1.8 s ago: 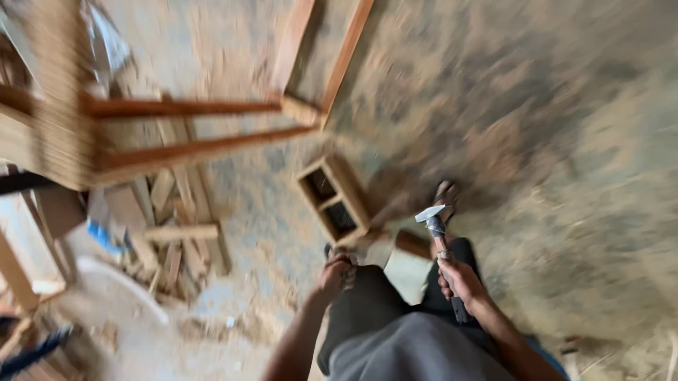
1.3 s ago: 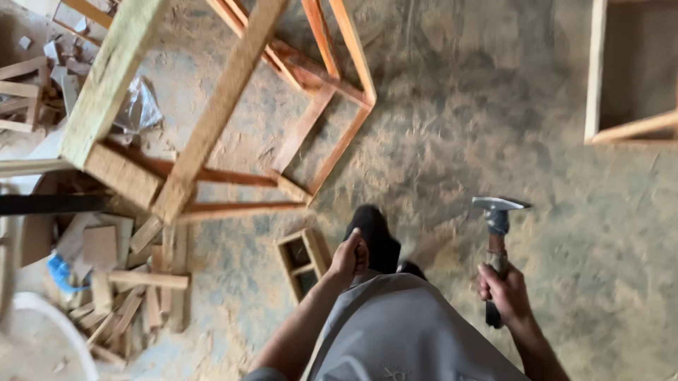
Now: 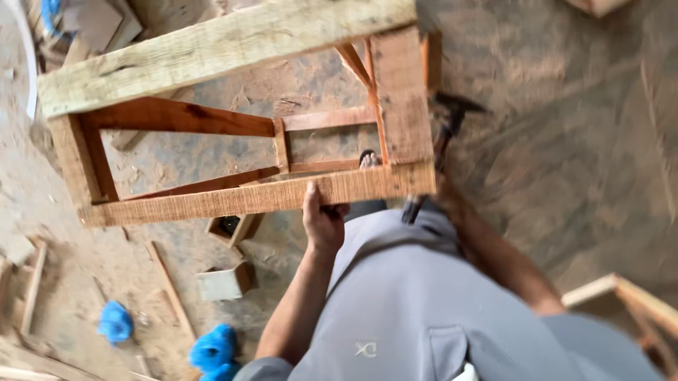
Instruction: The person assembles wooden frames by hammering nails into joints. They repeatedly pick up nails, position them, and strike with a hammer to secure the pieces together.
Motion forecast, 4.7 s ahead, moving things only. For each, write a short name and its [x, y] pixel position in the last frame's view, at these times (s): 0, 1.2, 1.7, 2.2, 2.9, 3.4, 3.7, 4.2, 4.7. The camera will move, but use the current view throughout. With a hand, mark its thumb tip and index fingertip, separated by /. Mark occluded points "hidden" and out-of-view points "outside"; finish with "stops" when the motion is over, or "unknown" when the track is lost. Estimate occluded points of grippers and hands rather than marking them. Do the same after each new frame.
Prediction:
claw hammer: [440, 146] [444, 158] [522, 129] [405, 124] [396, 129] [389, 121] [367, 140] [542, 89] [569, 32]
left hand: [308, 184]/[325, 188] [298, 191]/[310, 196] [323, 176]/[332, 182] [321, 162]/[323, 157] [385, 213]/[375, 207] [364, 192]/[367, 196] [379, 219]/[383, 213] [402, 223]/[404, 214] [499, 170]/[497, 161]
right hand: [405, 166]/[391, 154] [427, 179]/[411, 151] [502, 161]/[498, 121] [415, 139]/[408, 115] [414, 151]/[388, 127] [420, 141]/[395, 116] [408, 159]/[383, 127] [526, 117]/[519, 100] [581, 56]/[557, 42]

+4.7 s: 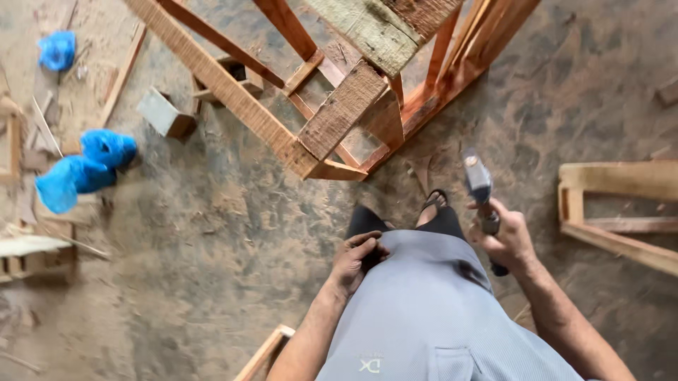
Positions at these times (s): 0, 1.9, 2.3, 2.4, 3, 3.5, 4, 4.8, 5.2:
claw hammer: [484, 206] [447, 160] [413, 174] [405, 177] [381, 183] [397, 189] [389, 188] [388, 185] [379, 187]
left hand: [373, 237]/[379, 232] [398, 244]/[397, 240] [313, 210]/[319, 216] [279, 181]/[290, 185] [295, 127]/[299, 147] [295, 125]/[312, 125] [292, 130]/[315, 126] [293, 127]/[309, 132] [296, 121]/[295, 145]
right hand: [474, 226]/[473, 204] [452, 174]/[453, 173] [419, 170]/[413, 192] [412, 168]/[403, 193] [385, 174]/[376, 198] [399, 182]/[400, 207] [395, 180]/[393, 207] [392, 175]/[392, 202] [393, 198]/[397, 182]

